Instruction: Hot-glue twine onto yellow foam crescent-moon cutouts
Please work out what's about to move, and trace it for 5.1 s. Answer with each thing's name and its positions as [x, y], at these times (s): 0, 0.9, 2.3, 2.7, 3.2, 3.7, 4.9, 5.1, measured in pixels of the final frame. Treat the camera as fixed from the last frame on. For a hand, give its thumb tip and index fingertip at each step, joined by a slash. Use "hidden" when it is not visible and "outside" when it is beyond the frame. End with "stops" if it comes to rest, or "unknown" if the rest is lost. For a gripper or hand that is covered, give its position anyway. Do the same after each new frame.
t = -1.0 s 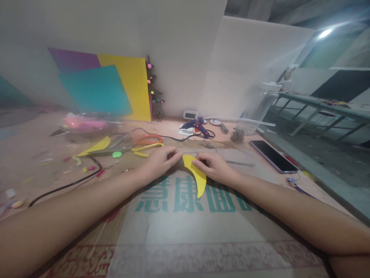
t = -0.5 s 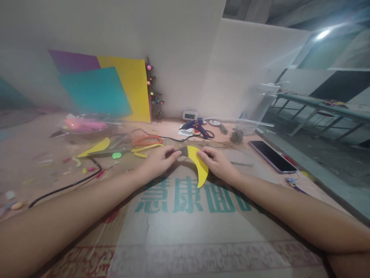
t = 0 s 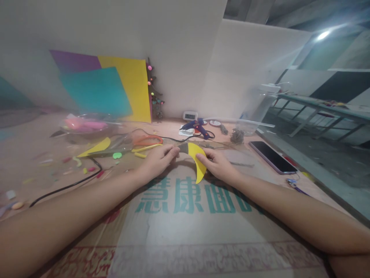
yellow foam crescent with grey tip: [199, 159] [202, 155] [200, 156] [200, 156] [199, 157] [197, 151] [197, 147] [199, 146]
left hand: [179, 148]/[177, 159] [180, 151]/[179, 147] [179, 149]/[176, 148] [178, 148]/[176, 146] [178, 147]/[176, 147] [173, 143]/[178, 158] [185, 155]/[181, 161] [184, 155]/[182, 159]
right hand: [196, 155]/[198, 163] [200, 149]/[200, 157] [198, 151]/[198, 159] [197, 152]/[198, 160] [197, 153]/[198, 160] [206, 152]/[194, 146] [219, 147]/[219, 149] [208, 138]/[207, 133]

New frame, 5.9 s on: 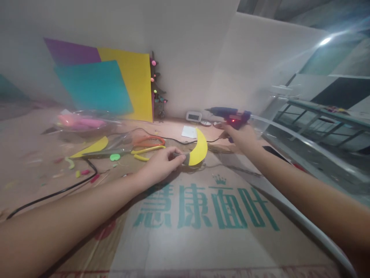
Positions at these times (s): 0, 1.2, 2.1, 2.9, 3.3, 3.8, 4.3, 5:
yellow foam crescent with grey tip: [201, 151] [194, 148] [194, 147] [194, 148] stops
blue hot glue gun: [232, 116] [221, 167] [220, 167] [220, 167] [220, 165] [221, 164] stops
right hand: [220, 123]/[218, 127] [211, 170]/[219, 172] [210, 170]/[219, 172] [210, 169]/[218, 172] [209, 168]/[217, 171] [211, 167]/[219, 171] stops

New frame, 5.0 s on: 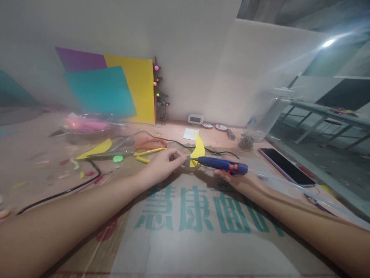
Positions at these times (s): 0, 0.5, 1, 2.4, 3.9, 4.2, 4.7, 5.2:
yellow foam crescent with grey tip: [199, 151] [199, 151] [200, 152] [206, 158] [195, 141] [194, 141] [200, 159] [205, 162]
blue hot glue gun: [224, 165] [224, 165] hidden [245, 131] [202, 129] stops
strand of brown twine: hidden hidden hidden [233, 178] [233, 178] [234, 171] [195, 162] [200, 160]
left hand: [188, 157]/[182, 163] [188, 159]/[182, 165] [189, 160]/[183, 165] [190, 161]/[186, 167] [183, 149]/[178, 157] [183, 149]/[177, 157] [189, 159]/[183, 165] [191, 164]/[184, 169]

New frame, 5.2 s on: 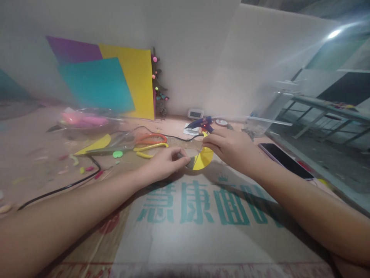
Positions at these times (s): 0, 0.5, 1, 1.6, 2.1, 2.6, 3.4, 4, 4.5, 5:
yellow foam crescent with grey tip: [205, 157] [209, 161] [216, 169] [221, 166] [213, 153] [212, 150] [202, 138] [202, 139] [199, 138] [193, 133]
strand of brown twine: [200, 155] [201, 156] [202, 159] [200, 156] [194, 155] [193, 155] [190, 149] [191, 152] hidden hidden
left hand: [191, 159]/[185, 164] [194, 163]/[188, 168] [196, 172]/[190, 175] [196, 171]/[191, 175] [194, 159]/[187, 167] [194, 158]/[189, 164] [188, 152]/[184, 156] [189, 155]/[186, 158] [187, 152]/[184, 155] [184, 146]/[180, 150]
right hand: [208, 142]/[205, 144] [210, 138]/[208, 140] [209, 140]/[208, 141] [201, 144]/[199, 145] [198, 160]/[189, 148] [197, 157]/[193, 156] [198, 147]/[199, 149] [194, 151]/[195, 153] [198, 157]/[195, 149] [198, 147]/[199, 149]

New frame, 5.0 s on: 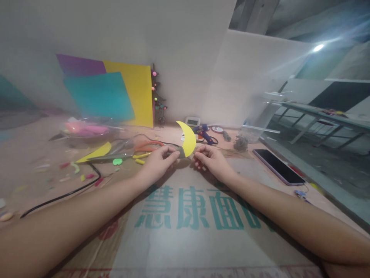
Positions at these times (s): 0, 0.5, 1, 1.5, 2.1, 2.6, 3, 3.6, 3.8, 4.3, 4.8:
yellow foam crescent with grey tip: [189, 141] [191, 142] [193, 143] [194, 142] [194, 141] [200, 145] [197, 165] [194, 175] [194, 172] [201, 165] [200, 168]
strand of brown twine: hidden hidden hidden hidden hidden hidden [187, 155] [186, 156] [192, 158] [198, 157] [205, 164]
left hand: [181, 153]/[177, 157] [182, 154]/[179, 158] [183, 156]/[179, 161] [183, 156]/[180, 160] [183, 155]/[180, 159] [184, 158]/[181, 158] [179, 151]/[175, 159] [182, 155]/[177, 163] [181, 155]/[176, 162] stops
right hand: [194, 153]/[196, 155] [196, 159]/[197, 155] [200, 158]/[198, 155] [196, 153]/[195, 154] [199, 154]/[197, 147] [197, 150]/[195, 152] [198, 156]/[192, 154] [193, 157]/[189, 146] [200, 152]/[197, 146] [207, 145]/[205, 147] [217, 144]/[213, 146]

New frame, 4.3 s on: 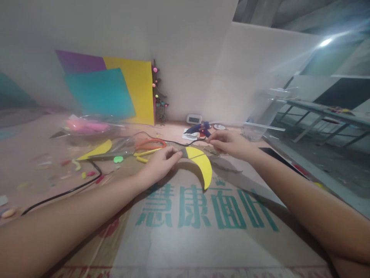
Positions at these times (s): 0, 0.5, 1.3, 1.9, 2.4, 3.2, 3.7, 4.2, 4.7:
yellow foam crescent with grey tip: [202, 163] [202, 167] [202, 175] [202, 176] [199, 177] [196, 182] stops
blue hot glue gun: [199, 129] [199, 129] [200, 129] [218, 124] [228, 159] [220, 171] stops
strand of brown twine: [199, 155] [207, 162] [205, 174] [204, 176] [201, 175] [198, 178] stops
right hand: [209, 143]/[207, 145] [220, 142]/[215, 144] [200, 136]/[202, 134] [210, 132]/[210, 138] [220, 164]/[219, 169] [211, 176]/[221, 177] [210, 177]/[220, 178] [209, 178]/[217, 177] [209, 178]/[217, 177]

